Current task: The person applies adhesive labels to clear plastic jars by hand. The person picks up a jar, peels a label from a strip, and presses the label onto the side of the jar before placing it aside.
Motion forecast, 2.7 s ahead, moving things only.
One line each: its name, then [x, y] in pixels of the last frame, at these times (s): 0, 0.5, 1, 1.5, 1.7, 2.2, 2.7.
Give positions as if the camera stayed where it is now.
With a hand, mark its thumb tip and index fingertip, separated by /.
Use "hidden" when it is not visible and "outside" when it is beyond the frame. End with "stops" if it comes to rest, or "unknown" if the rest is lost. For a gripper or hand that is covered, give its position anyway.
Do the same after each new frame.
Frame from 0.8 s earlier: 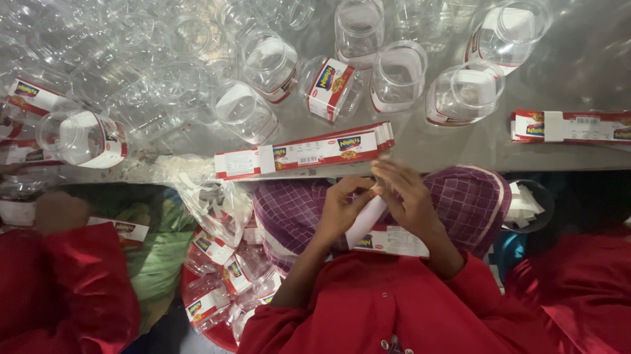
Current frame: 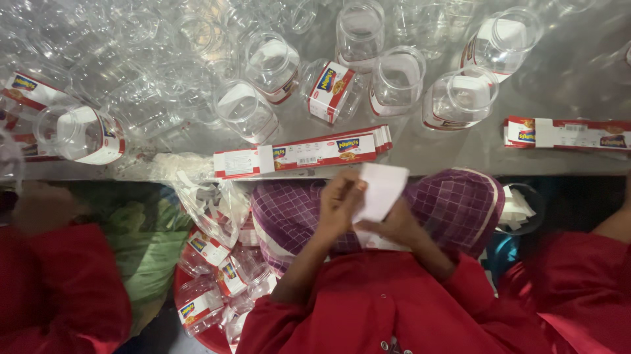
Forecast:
red and white label strip: [377, 205] [361, 242] [376, 244] [370, 229] [379, 228] [373, 230] [373, 233]
left hand: [358, 183]/[361, 181] [325, 220]/[330, 201] [389, 228]/[388, 222] [377, 206]/[379, 195] stops
right hand: [367, 218]/[373, 198] [426, 216]/[431, 209] [387, 218]/[394, 215] [385, 199]/[382, 188] [411, 187]/[405, 182] [390, 196]/[393, 188] [388, 200]/[388, 189]

